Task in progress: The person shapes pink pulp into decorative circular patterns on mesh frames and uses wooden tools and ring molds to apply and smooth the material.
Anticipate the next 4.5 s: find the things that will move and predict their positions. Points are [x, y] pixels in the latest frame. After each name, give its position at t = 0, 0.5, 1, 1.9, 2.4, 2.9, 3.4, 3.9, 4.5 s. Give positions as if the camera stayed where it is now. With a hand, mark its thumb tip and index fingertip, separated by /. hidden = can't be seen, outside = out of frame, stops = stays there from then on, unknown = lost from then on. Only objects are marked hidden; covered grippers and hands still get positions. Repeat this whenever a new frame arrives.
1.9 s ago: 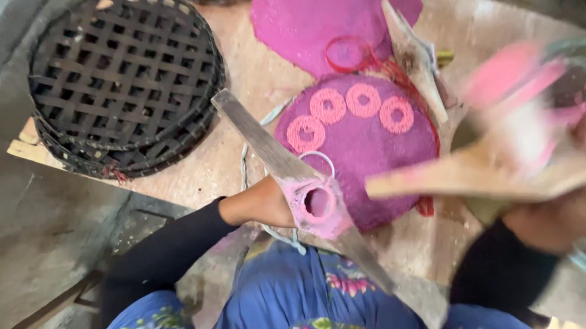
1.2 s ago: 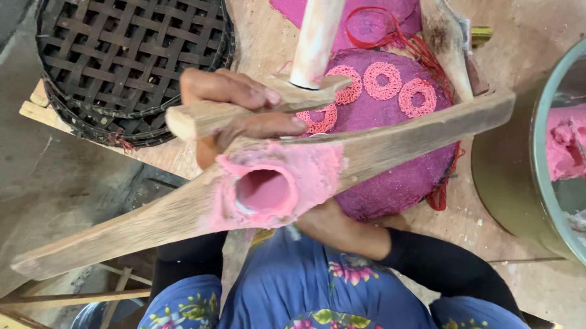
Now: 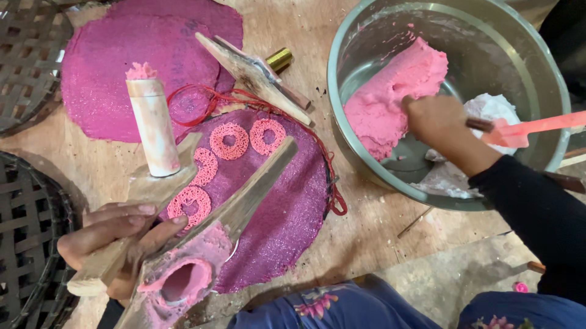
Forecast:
wooden press handle with barrel: [185, 272] [209, 247] [254, 224] [206, 218] [85, 249] [125, 193] [219, 260] [245, 246] [224, 231]
wooden plunger with handle: [159, 190] [172, 175] [194, 158] [127, 192] [210, 213] [294, 210] [307, 195] [284, 213] [240, 199]
wooden-handled dough spatula: [440, 114] [443, 157] [354, 195] [288, 226] [427, 134] [420, 141] stops
left hand: [183, 231]/[146, 224] [211, 207]/[197, 201] [251, 188]/[237, 184] [168, 184]/[141, 199] [154, 205]/[162, 191] [146, 213]/[151, 190] [251, 264]/[227, 241] [288, 265]/[268, 235] [63, 232]/[110, 189]
right hand: [415, 115]/[411, 110] [413, 153]/[409, 147] [360, 194]/[355, 177] [316, 228]/[312, 214] [421, 120]/[425, 96] [324, 177]/[272, 209] [310, 257]/[308, 164] [312, 256]/[298, 204] [297, 183]/[302, 206]

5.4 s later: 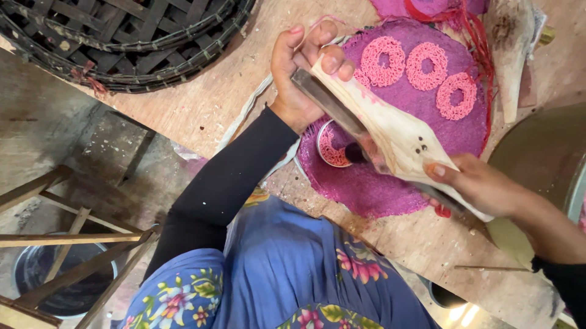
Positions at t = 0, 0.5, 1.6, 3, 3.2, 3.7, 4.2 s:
wooden press handle with barrel: [364, 144] [332, 124] [302, 72] [469, 137] [516, 160] [508, 164] [441, 150]
wooden plunger with handle: [403, 142] [369, 128] [366, 75] [524, 146] [585, 190] [558, 181] [490, 152]
white ring mold: [338, 143] [338, 143] [354, 139] hidden [399, 138] stops
round frame with purple mesh and pink rings: [396, 119] [396, 119] [396, 119] [396, 119] [400, 134] [390, 136] [400, 135]
left hand: [297, 26]/[319, 41] [259, 8]/[285, 23] [375, 119]/[361, 68] [432, 151]/[475, 114] [399, 35]/[395, 8] [330, 78]/[328, 63] outside/[507, 17]
right hand: [425, 164]/[428, 192] [392, 159]/[396, 164] [339, 159]/[371, 113] [470, 224]/[445, 181] [514, 242]/[476, 187] [509, 238]/[476, 193] [486, 197]/[441, 196]

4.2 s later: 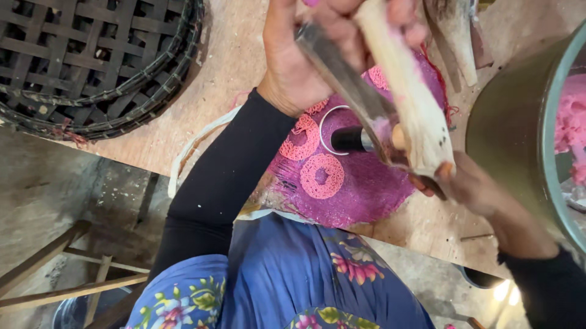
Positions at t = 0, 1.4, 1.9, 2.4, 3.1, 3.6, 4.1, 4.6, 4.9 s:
wooden press handle with barrel: [377, 133] [300, 100] [343, 107] [302, 58] [292, 59] [286, 53] [277, 56] [271, 60] [284, 95]
wooden plunger with handle: [421, 123] [355, 117] [385, 118] [377, 102] [364, 96] [360, 90] [347, 87] [342, 91] [356, 114]
white ring mold: [342, 131] [342, 131] [342, 131] [342, 131] [340, 140] [344, 137] [345, 138] [383, 180] [365, 195]
left hand: outside/[369, 2] [250, 28]/[262, 59] [252, 55]/[327, 22] [381, 130]/[384, 90] [376, 125]/[373, 79] [372, 121]/[371, 80] [366, 123]/[363, 79] [361, 125]/[356, 83] [374, 132]/[375, 97]
right hand: [445, 167]/[412, 175] [372, 144]/[402, 150] [408, 149]/[419, 167] [402, 137]/[380, 133] [349, 138]/[344, 117] [332, 155]/[344, 112] [336, 155]/[345, 115] [368, 200]/[395, 151] [453, 208]/[490, 186]

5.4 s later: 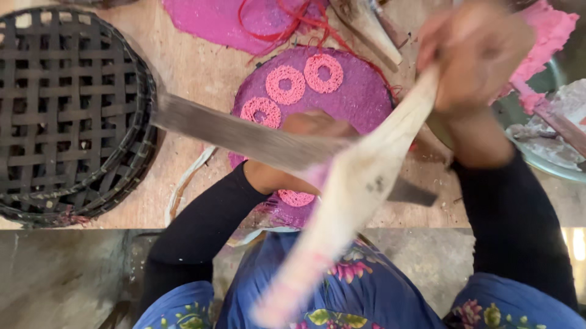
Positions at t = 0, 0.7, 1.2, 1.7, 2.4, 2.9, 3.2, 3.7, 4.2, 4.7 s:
wooden press handle with barrel: [302, 163] [271, 173] [229, 200] [169, 215] [148, 188] [178, 180] [166, 186] [180, 190] [216, 178] [238, 173]
wooden plunger with handle: [359, 183] [490, 177] [279, 96] [201, 112] [168, 97] [195, 104] [188, 110] [196, 126] [227, 107] [242, 93]
wooden-handled dough spatula: [554, 121] [554, 121] [554, 121] [554, 121] [554, 121] [554, 121] [554, 121] [554, 121] [554, 121] [572, 112]
white ring mold: [335, 187] [335, 187] [336, 174] [346, 113] [308, 149] stops
round frame with purple mesh and pink rings: [313, 133] [313, 133] [313, 133] [313, 133] [313, 133] [332, 124] [318, 124] [328, 128] [339, 141] [330, 153]
left hand: [362, 173]/[365, 152] [298, 202]/[299, 175] [250, 159]/[233, 128] [182, 171]/[172, 158] [150, 137]/[154, 136] [178, 126]/[154, 130] [140, 137]/[138, 128] [163, 144]/[144, 140] [211, 135]/[208, 132] [246, 130]/[237, 120]
right hand: [432, 30]/[429, 52] [489, 115]/[501, 97] [341, 167]/[340, 140] [363, 105]/[366, 102] [280, 171]/[281, 164] [241, 150]/[248, 142] [256, 187]/[263, 174] [368, 201]/[351, 195] [413, 166]/[411, 160] [548, 116]/[551, 117]

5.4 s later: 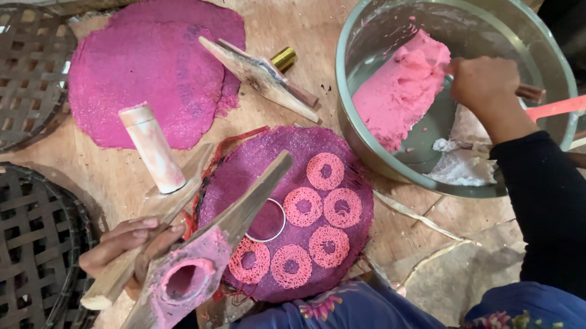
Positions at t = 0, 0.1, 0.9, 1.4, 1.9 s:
wooden press handle with barrel: [188, 274] [192, 276] [254, 210] [260, 238] [198, 200]
wooden plunger with handle: [169, 199] [171, 199] [203, 164] [178, 187] [136, 176]
wooden-handled dough spatula: [476, 79] [471, 87] [425, 239] [295, 318] outside
left hand: [181, 238]/[151, 232] [178, 240]/[145, 228] [238, 182]/[221, 184] [250, 208]/[239, 207] [199, 176]/[174, 183]
right hand: [461, 76]/[456, 74] [453, 84]/[448, 84] [466, 193]/[451, 192] [358, 204]/[355, 204] [372, 251]/[367, 234]

